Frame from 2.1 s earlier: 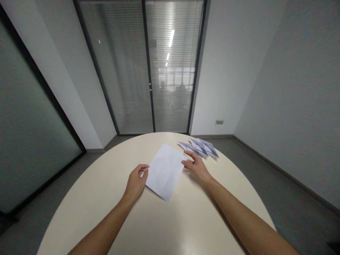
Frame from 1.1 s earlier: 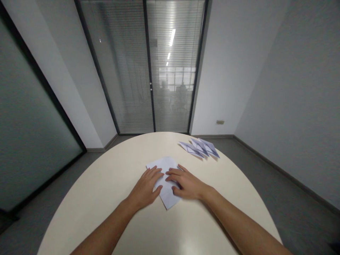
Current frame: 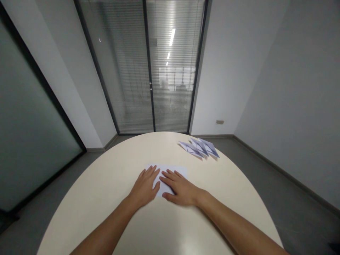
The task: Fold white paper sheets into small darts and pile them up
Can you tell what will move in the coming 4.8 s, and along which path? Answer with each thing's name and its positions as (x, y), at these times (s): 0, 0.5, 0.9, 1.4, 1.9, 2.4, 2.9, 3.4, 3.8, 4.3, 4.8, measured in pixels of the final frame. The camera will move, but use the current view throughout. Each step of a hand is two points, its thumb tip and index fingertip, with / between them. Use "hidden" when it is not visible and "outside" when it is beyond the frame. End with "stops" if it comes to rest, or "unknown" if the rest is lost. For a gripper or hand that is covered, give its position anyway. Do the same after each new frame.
white paper sheet: (166, 181) (165, 178) (163, 179) (160, 177) (160, 177) (160, 175) (158, 174) (157, 174) (157, 174) (158, 174) (161, 174)
left hand: (158, 181)/(160, 170) (161, 185)/(162, 173) (157, 184)/(160, 172) (158, 186)/(160, 179) (159, 192)/(162, 185) (159, 188)/(161, 187) (158, 185)/(161, 184) (158, 185)/(161, 180) (158, 185)/(164, 182) (159, 187)/(165, 183) (162, 186)/(167, 180)
right hand: (164, 197)/(160, 177) (163, 190)/(164, 171) (171, 180)/(171, 167) (170, 190)/(164, 176) (172, 203)/(166, 175) (173, 192)/(168, 189) (171, 182)/(171, 183) (174, 176)/(170, 168) (174, 174)/(171, 166) (175, 173)/(172, 172) (164, 188)/(165, 172)

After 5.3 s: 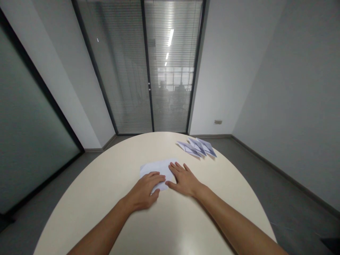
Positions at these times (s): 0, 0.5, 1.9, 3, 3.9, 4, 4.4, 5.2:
left hand: (157, 191)/(167, 180) (158, 191)/(165, 175) (160, 198)/(165, 181) (160, 203)/(162, 187) (158, 186)/(161, 185) (156, 182)/(160, 183) (156, 178)/(153, 185) (153, 179)/(154, 178)
right hand: (166, 183)/(169, 166) (165, 186)/(168, 166) (172, 181)/(167, 169) (172, 178)/(167, 177) (172, 184)/(171, 183) (172, 181)/(171, 183) (173, 179)/(171, 182) (173, 183)/(167, 176)

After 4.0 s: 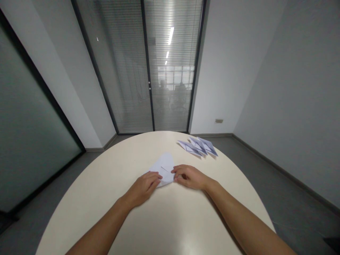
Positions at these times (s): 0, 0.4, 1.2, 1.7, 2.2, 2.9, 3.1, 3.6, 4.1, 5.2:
white paper sheet: (162, 171) (162, 170) (163, 172) (164, 174) (165, 176) (164, 175) (165, 174) (163, 185) (163, 184) (165, 180)
left hand: (159, 180)/(163, 181) (158, 176)/(156, 183) (155, 177)/(156, 176) (155, 180)/(164, 179) (165, 183)/(166, 176) (162, 182)/(168, 175) (161, 183)/(167, 176) (161, 182)/(165, 175) (161, 180)/(164, 178) (161, 189)/(164, 181)
right hand: (175, 180)/(174, 181) (176, 177)/(173, 180) (175, 181)/(170, 174) (174, 187)/(169, 179) (171, 188)/(165, 175) (174, 186)/(166, 178) (174, 189)/(166, 176) (173, 186)/(167, 182) (174, 190)/(167, 173) (175, 186)/(172, 178)

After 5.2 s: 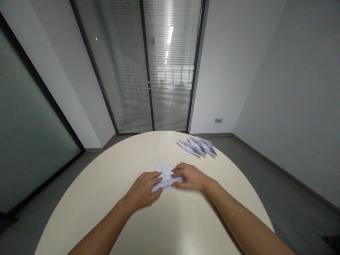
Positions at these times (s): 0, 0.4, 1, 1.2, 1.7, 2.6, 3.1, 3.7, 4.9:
white paper sheet: (165, 179) (165, 179) (165, 180) (165, 179) (164, 176) (165, 175) (166, 173) (166, 173) (157, 176)
left hand: (161, 189)/(164, 180) (160, 181)/(161, 181) (155, 177)/(158, 179) (154, 177)/(158, 177) (151, 174)/(154, 171) (162, 190)/(166, 177) (164, 189)/(168, 175) (165, 188)/(167, 173) (155, 187)/(161, 174)
right hand: (174, 185)/(171, 178) (173, 179)/(171, 178) (175, 173)/(173, 176) (175, 173)/(174, 175) (178, 170)/(174, 169) (180, 171)/(172, 169) (171, 173)/(166, 164) (171, 178)/(172, 163) (174, 177)/(168, 174)

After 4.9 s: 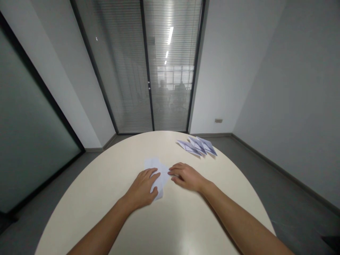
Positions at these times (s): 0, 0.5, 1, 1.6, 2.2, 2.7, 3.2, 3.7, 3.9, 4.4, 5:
white paper sheet: (157, 176) (159, 171) (160, 170) (163, 170) (164, 168) (164, 167) (162, 164) (163, 172) (164, 175) (165, 178) (168, 186)
left hand: (155, 188)/(161, 175) (163, 189)/(163, 176) (161, 186)/(164, 177) (159, 180)/(163, 181) (154, 177)/(157, 177) (152, 172)/(154, 173) (148, 170)/(148, 165) (148, 171)/(147, 164) (149, 175)/(150, 169) (152, 182)/(162, 176) (159, 182)/(164, 171)
right hand: (173, 178)/(168, 175) (171, 185)/(166, 180) (171, 180)/(167, 180) (171, 187)/(166, 170) (174, 170)/(174, 173) (177, 168)/(175, 168) (179, 164)/(177, 165) (179, 163)/(177, 162) (180, 164)/(178, 164) (182, 165)/(179, 161) (169, 192)/(162, 168)

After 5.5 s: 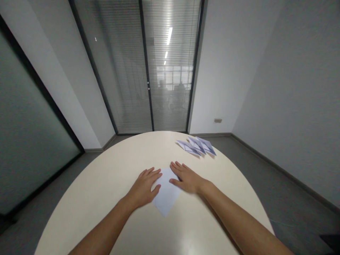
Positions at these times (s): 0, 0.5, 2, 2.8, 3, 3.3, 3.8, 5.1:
white paper sheet: (166, 188) (165, 180) (160, 171) (159, 169) (159, 168) (159, 168) (159, 168) (162, 175)
left hand: (158, 185)/(163, 175) (159, 182)/(158, 173) (160, 180)/(160, 174) (161, 180)/(164, 179) (162, 182)/(164, 180) (162, 184)/(168, 181) (162, 184)/(167, 181) (151, 179)/(155, 178)
right hand: (170, 181)/(169, 165) (171, 176)/(167, 166) (167, 189)/(165, 181) (168, 179)/(168, 178) (168, 178)/(168, 177) (169, 176)/(168, 176) (171, 177)/(166, 174) (171, 183)/(165, 176)

